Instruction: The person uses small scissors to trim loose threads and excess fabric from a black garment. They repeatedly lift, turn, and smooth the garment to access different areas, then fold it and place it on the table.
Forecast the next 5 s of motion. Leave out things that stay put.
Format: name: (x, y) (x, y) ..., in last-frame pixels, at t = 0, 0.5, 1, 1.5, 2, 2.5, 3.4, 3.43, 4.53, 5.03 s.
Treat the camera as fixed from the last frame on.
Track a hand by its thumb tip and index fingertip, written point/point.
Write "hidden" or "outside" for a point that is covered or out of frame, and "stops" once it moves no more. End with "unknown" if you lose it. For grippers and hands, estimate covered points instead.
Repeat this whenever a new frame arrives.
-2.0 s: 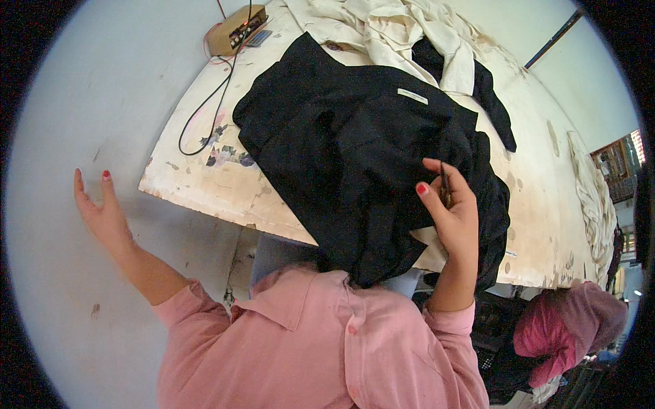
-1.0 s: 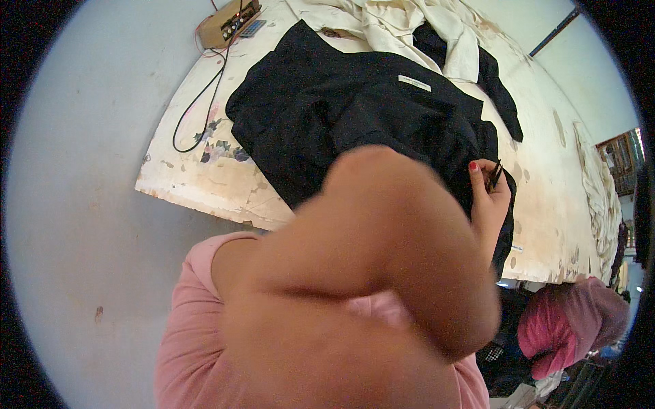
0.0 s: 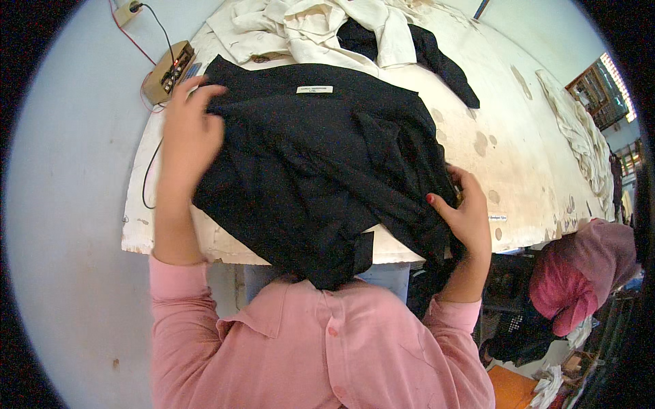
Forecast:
black buttoned garment: (317, 169) (340, 172) (356, 203) (337, 180) (327, 205) (345, 203) (326, 200) (328, 201) (318, 213) (325, 220)
small thread scissors: (456, 189) (452, 190) (448, 192) (446, 189) (451, 201) (468, 266) (464, 186) (467, 186) (438, 191) (468, 182)
left hand: (216, 111)/(221, 91) (314, 124)/(329, 109) (361, 187)/(355, 149) (316, 173)/(316, 138) (381, 182)/(376, 164) (344, 156)/(351, 138) (352, 129)/(347, 108) (355, 137)/(349, 118) (343, 117)/(340, 117) (376, 167)/(366, 157)
right hand: (437, 191)/(448, 170) (493, 167)/(501, 158) (427, 196)/(437, 166) (412, 192)/(419, 172) (409, 208)/(415, 196) (445, 269)/(446, 260) (431, 197)/(433, 182) (432, 198)/(434, 181) (394, 206)/(395, 180) (426, 186)/(433, 158)

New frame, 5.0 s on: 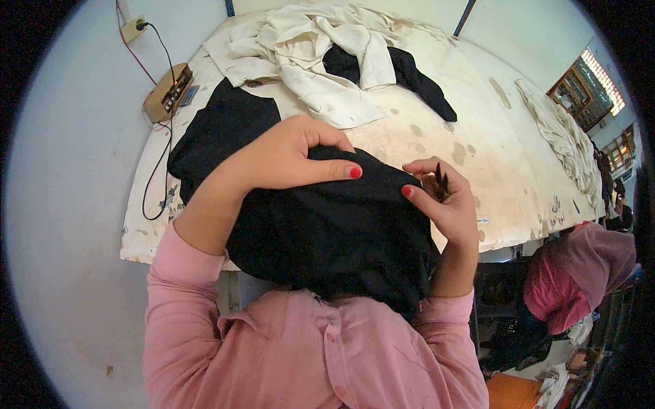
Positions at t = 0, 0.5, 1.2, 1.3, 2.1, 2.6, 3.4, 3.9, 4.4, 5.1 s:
black buttoned garment: (312, 215) (301, 222) (302, 219) (301, 218) (296, 223) (297, 219) (289, 207) (288, 205) (277, 203) (277, 205)
small thread scissors: (441, 183) (405, 184) (415, 197) (399, 171) (367, 196) (420, 192) (354, 169) (368, 154) (388, 199) (413, 222)
left hand: (355, 173)/(347, 167) (347, 175)/(353, 183) (335, 180)/(340, 183) (333, 181)/(340, 183) (340, 187)/(345, 193) (312, 188)/(312, 162) (321, 156)/(333, 163) (319, 168)/(329, 169) (236, 141)/(237, 136) (229, 186)/(236, 175)
right hand: (403, 190)/(407, 165) (368, 179)/(368, 174) (391, 195)/(400, 152) (387, 192)/(393, 148) (372, 210)/(367, 177) (383, 198)/(388, 180) (358, 185)/(354, 150) (356, 178)/(355, 141) (366, 211)/(371, 175) (404, 227)/(395, 209)

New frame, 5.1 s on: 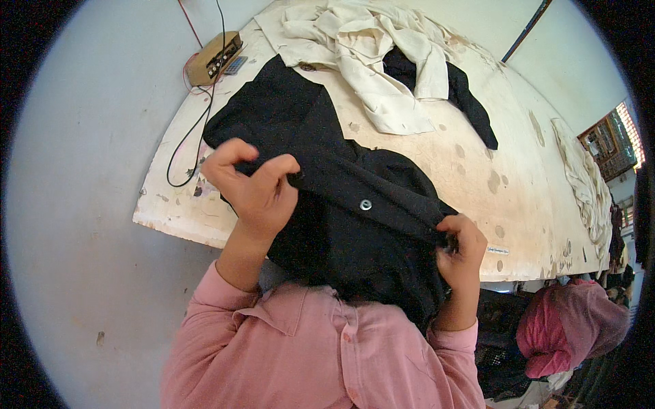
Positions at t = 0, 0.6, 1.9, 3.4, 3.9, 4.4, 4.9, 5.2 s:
black buttoned garment: (327, 199) (312, 190) (289, 160) (316, 181) (317, 184) (321, 184) stops
small thread scissors: (450, 242) (382, 279) (330, 191) (348, 231) (395, 195) (365, 220) (348, 250) (362, 242)
left hand: (280, 170)/(293, 160) (195, 204)/(213, 202) (302, 203)/(308, 171) (305, 200)/(296, 171) (298, 192)/(274, 157) (296, 188)/(248, 146) (311, 206)/(315, 171) (319, 210)/(313, 164)
right hand: (439, 245)/(438, 227) (383, 286)/(362, 260) (345, 204)/(326, 169) (338, 209)/(340, 194) (370, 196)/(370, 177) (343, 227)/(349, 195) (338, 255)/(340, 234) (346, 259)/(347, 217)

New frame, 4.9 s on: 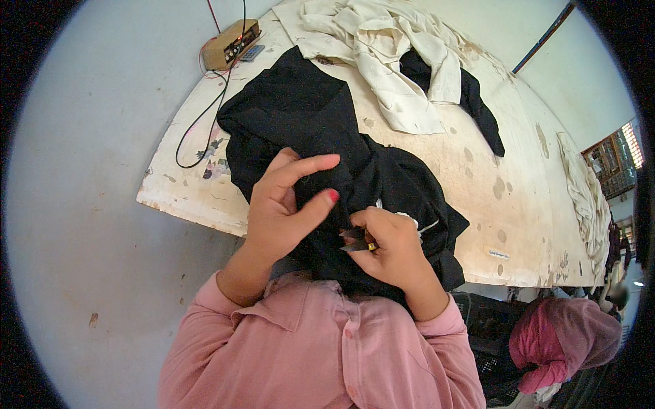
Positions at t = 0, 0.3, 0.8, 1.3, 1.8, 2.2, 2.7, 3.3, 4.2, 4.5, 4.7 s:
black buttoned garment: (343, 179) (340, 176) (336, 188) (339, 188) (339, 193) (339, 190) (343, 182) (360, 196) (351, 192) (354, 202) (358, 209)
small thread scissors: (359, 240) (375, 233) (376, 202) (377, 202) (374, 203) (381, 198) (428, 258) (455, 203) (423, 188) (405, 166) (404, 172)
left hand: (328, 193)/(335, 158) (335, 197)/(334, 151) (353, 215)/(353, 161) (352, 215)/(360, 165) (352, 222)/(363, 172) (348, 214)/(357, 166) (289, 138)/(315, 100) (356, 152)/(339, 86) (357, 162)/(346, 95) (364, 168)/(348, 95) (371, 169)/(350, 96)
right hand: (349, 245)/(353, 224) (358, 249)/(361, 206) (372, 212)/(382, 177) (379, 213)/(383, 181) (382, 212)/(379, 182) (378, 214)/(385, 179) (378, 253)/(414, 226) (424, 195)/(433, 167) (396, 186)/(408, 153) (394, 184)/(411, 139) (396, 187)/(413, 153)

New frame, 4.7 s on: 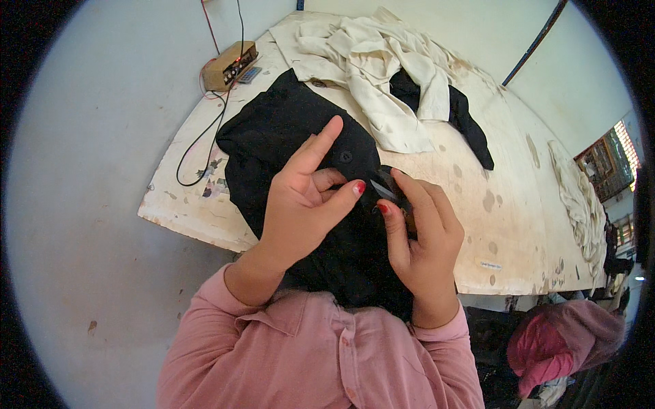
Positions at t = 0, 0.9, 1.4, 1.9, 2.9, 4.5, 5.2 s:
black buttoned garment: (348, 225) (358, 220) (328, 201) (352, 161) (354, 186) (329, 195) (307, 202)
small thread scissors: (389, 190) (428, 204) (420, 228) (504, 170) (521, 198) (447, 192) (340, 174)
left hand: (359, 189)/(339, 121) (368, 199)/(352, 129) (289, 133)/(264, 90) (232, 81)/(203, 48) (185, 85)/(185, 89) (298, 166)/(302, 141) (316, 184)/(332, 139)
right hand: (382, 205)/(397, 172) (397, 193)/(410, 172) (393, 233)/(414, 199) (483, 176)/(496, 156) (502, 203)/(502, 193) (436, 195)/(438, 168) (352, 189)/(344, 162)

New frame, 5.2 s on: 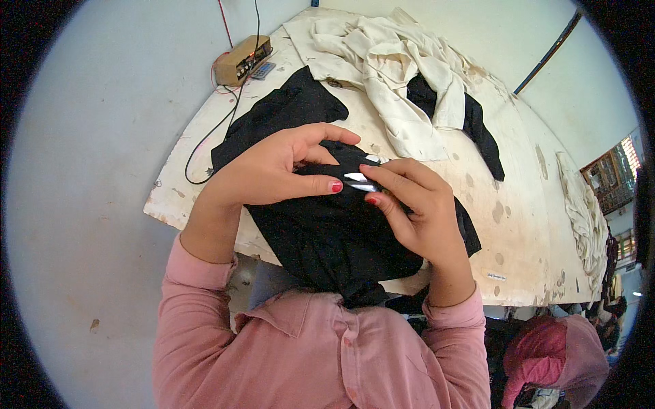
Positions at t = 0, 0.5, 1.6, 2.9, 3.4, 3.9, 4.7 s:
black buttoned garment: (327, 210) (336, 202) (355, 208) (368, 204) (434, 307) hidden hidden
small thread scissors: (362, 182) (420, 200) (448, 249) (418, 232) hidden hidden (467, 59)
cream white garment: (398, 84) (398, 84) (398, 84) (398, 84) (398, 84) (398, 84) (409, 50)
left hand: (339, 192)/(356, 145) (270, 145)/(281, 121) (247, 193)/(263, 161) (347, 207)/(350, 169) (387, 296)/(412, 275) (405, 264)/(424, 266) (368, 257)/(381, 247)
right hand: (374, 198)/(368, 171) (415, 208)/(417, 175) (439, 239)/(446, 229) (387, 241)/(409, 197) (485, 331)/(489, 330) (480, 358)/(480, 364) (450, 47)/(462, 58)

